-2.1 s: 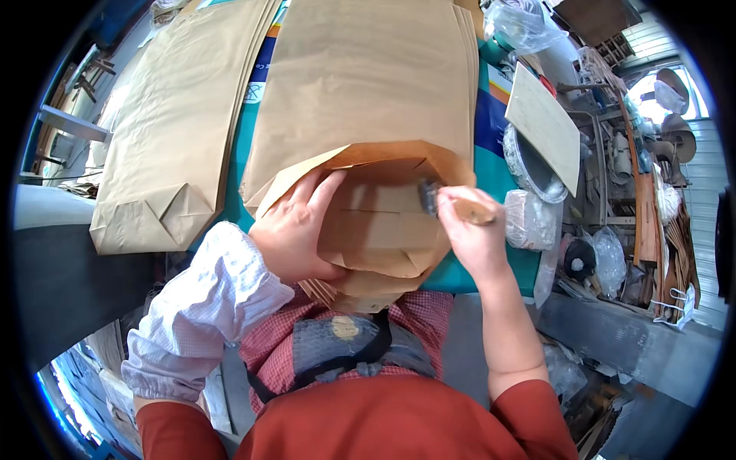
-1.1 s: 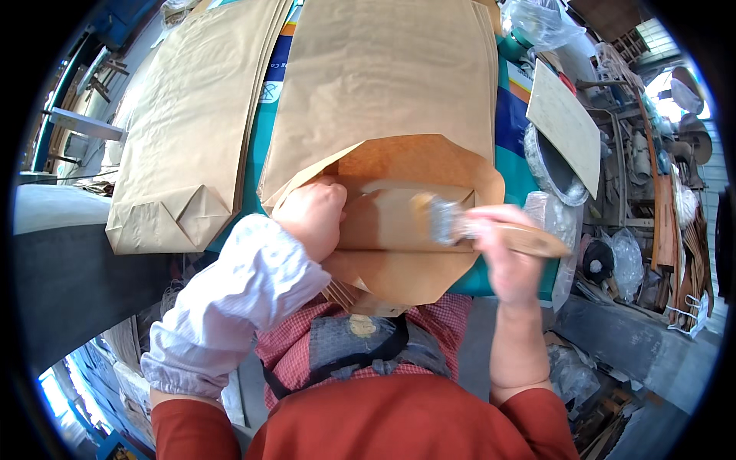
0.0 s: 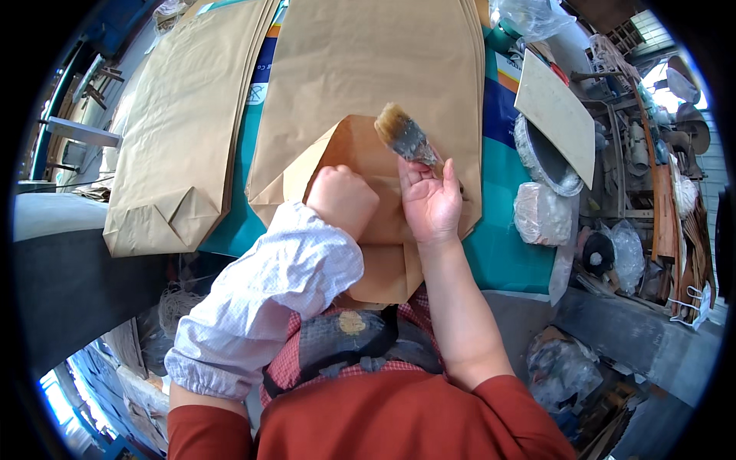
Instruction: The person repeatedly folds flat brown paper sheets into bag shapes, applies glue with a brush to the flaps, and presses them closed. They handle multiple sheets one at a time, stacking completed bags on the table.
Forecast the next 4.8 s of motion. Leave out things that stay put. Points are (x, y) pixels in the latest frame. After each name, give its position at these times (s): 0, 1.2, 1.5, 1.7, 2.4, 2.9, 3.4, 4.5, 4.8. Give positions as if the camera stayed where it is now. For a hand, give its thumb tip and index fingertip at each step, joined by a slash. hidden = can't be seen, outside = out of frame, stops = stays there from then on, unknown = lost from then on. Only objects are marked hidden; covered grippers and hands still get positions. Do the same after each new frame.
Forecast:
wooden-handled glue brush: (419, 147) (436, 285) (404, 329) (401, 339) (429, 343) (482, 236) (426, 129) (551, 218) (551, 218)
brown paper bag: (370, 115) (366, 127) (366, 129) (363, 125) (368, 135) (369, 115) (363, 105) (379, 104) (373, 112)
left hand: (359, 214)/(357, 209) (341, 225)/(336, 174) (343, 220)/(337, 170) (342, 213)/(339, 170) (329, 194)/(337, 171) (326, 201)/(335, 177) (327, 207)/(326, 180) (304, 164)/(306, 130) (297, 191)/(298, 188)
right hand: (455, 160)/(425, 143) (435, 292)/(435, 281) (404, 329)/(400, 318) (396, 340)/(391, 329) (423, 340)/(424, 327) (463, 241)/(465, 231) (416, 124)/(417, 121) (449, 192)/(456, 159) (446, 194)/(438, 186)

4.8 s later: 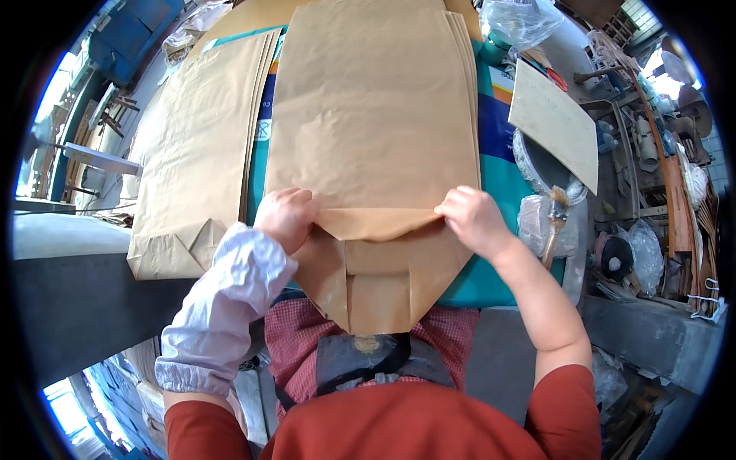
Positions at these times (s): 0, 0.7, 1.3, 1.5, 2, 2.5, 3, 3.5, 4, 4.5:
brown paper bag: (373, 140) (374, 155) (376, 144) (372, 150) (376, 137) (363, 116) (183, 137) (199, 155) stops
brown paper bag: hidden hidden (376, 296) (376, 296) (376, 296) (376, 296) (376, 296) (376, 296) (377, 145) (376, 146)
left hand: (307, 218)/(308, 216) (312, 296)/(335, 278) (330, 239)/(318, 239) (342, 218)/(316, 226) (363, 270)/(364, 219) (392, 246)/(393, 215) (165, 234)/(163, 210) (238, 252)/(247, 206) (332, 216)/(321, 199) (306, 235)/(307, 211)
right hand: (448, 214)/(440, 207) (445, 288)/(439, 276) (423, 242)/(434, 245) (415, 231)/(435, 236) (372, 271)/(371, 223) (439, 244)/(462, 193) (407, 226)/(405, 209) (440, 217)/(448, 185) (428, 215)/(438, 200) (444, 230)/(435, 214)

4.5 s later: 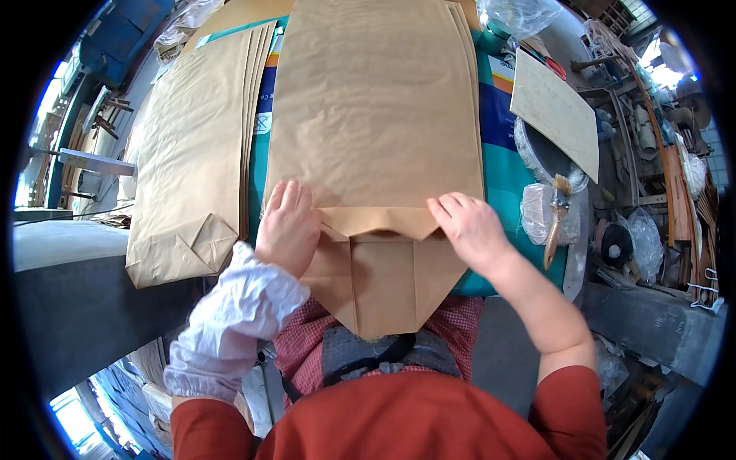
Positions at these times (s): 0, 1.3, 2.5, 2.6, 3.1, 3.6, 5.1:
brown paper bag: (375, 138) (376, 133) (371, 151) (369, 150) (369, 151) (371, 145) (382, 109)
translucent plastic folding template: (577, 255) (577, 255) (577, 255) (577, 255) (577, 255) (577, 255) (610, 231)
left hand: (307, 231)/(307, 206) (299, 214)/(303, 187) (293, 235)/(302, 216) (298, 242)/(313, 211) (312, 253)/(317, 216) (366, 277)/(328, 215) (277, 204)/(276, 187)
right hand: (447, 221)/(437, 205) (451, 196)/(459, 170) (420, 234)/(408, 224) (418, 234)/(407, 225) (420, 237)/(407, 226) (426, 258)/(407, 224) (618, 282)/(616, 277)

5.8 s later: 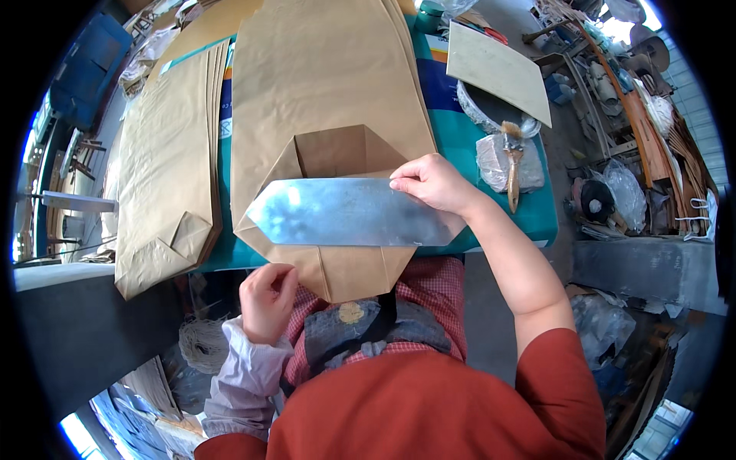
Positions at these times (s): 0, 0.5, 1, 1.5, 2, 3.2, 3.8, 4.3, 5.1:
brown paper bag: (328, 121) (300, 121) (301, 122) (328, 115) (327, 121) (313, 125) (309, 125) (307, 123) (336, 96)
translucent plastic folding template: (351, 212) (322, 217) (319, 222) (338, 213) (333, 215) (310, 207) (332, 214) stops
left hand: (294, 274)/(291, 273) (324, 272)/(302, 238) (323, 274)/(301, 241) (304, 276)/(294, 244) (304, 276)/(298, 242) (326, 249)/(332, 217) (338, 278)/(328, 236) (334, 251)/(322, 201) (285, 251)/(249, 198)
right hand: (393, 187)/(391, 184) (381, 188)/(385, 178) (373, 188)/(375, 180) (353, 246)/(343, 202) (378, 212)/(365, 193) (384, 195)/(395, 169) (379, 230)/(364, 207) (379, 239)/(362, 211) (375, 199)/(377, 175)

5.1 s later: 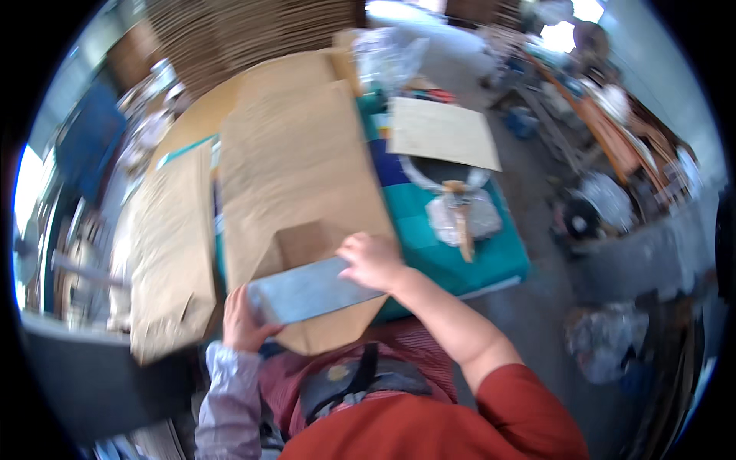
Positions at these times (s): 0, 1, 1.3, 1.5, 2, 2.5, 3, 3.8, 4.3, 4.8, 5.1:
brown paper bag: (299, 193) (295, 200) (297, 206) (301, 204) (298, 200) (327, 191) (327, 191) (327, 191) (286, 217) (283, 217) (291, 212)
translucent plastic folding template: (313, 290) (501, 224) stops
left hand: (278, 328)/(242, 284) (247, 315)/(234, 291) (251, 310)/(241, 286) (250, 308)/(239, 281) (251, 301)/(238, 275) (340, 271)/(335, 243) (408, 262)/(411, 244) (235, 302)/(229, 279) (290, 316)/(284, 283) (275, 314)/(252, 274) (287, 270)/(269, 256)
right hand: (345, 275)/(344, 255) (512, 246)/(519, 236) (512, 245)/(523, 237) (516, 242)/(525, 234) (513, 247)/(521, 239) (516, 243)/(522, 234) (509, 247)/(515, 241) (483, 249)/(482, 238) (354, 292)/(339, 264) (356, 267)/(348, 238) (356, 245)/(352, 233)

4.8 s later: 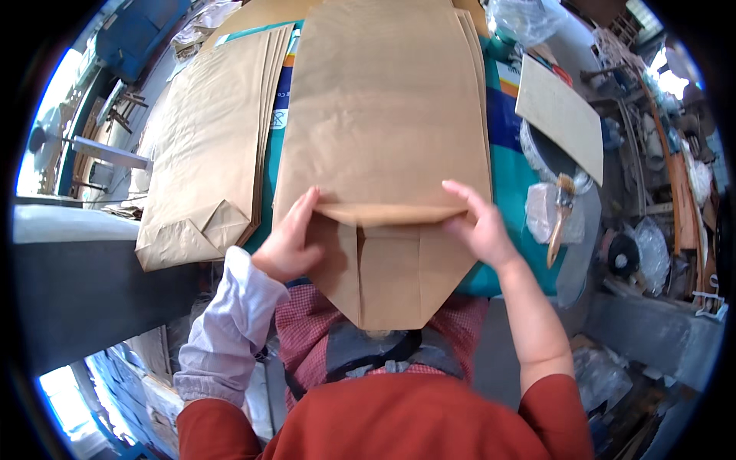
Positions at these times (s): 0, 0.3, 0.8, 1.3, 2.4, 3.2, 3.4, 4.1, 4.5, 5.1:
wooden-handled glue brush: (560, 217) (560, 217) (560, 217) (560, 217) (560, 217) (560, 217) (560, 217) (565, 222) (574, 169) (606, 181)
brown paper bag: (385, 136) (400, 134) (391, 136) (388, 144) (388, 138) (381, 125) (381, 130) (394, 125) (390, 115) (418, 116)
left hand: (330, 246)/(315, 189) (363, 199)/(347, 175) (335, 173)/(345, 166) (359, 166)/(358, 151) (332, 231)/(329, 217) (325, 268)/(327, 237) (325, 262)/(312, 248) (327, 264)/(322, 239) (329, 273)/(309, 197) (359, 260)/(345, 161)
right hand: (443, 224)/(446, 187) (457, 201)/(457, 186) (342, 233)/(355, 235) (415, 266)/(414, 257) (466, 243)/(451, 204) (428, 232)/(436, 226) (422, 229)/(433, 221) (563, 248)/(558, 230) (572, 164)/(574, 167) (611, 172)/(606, 168)

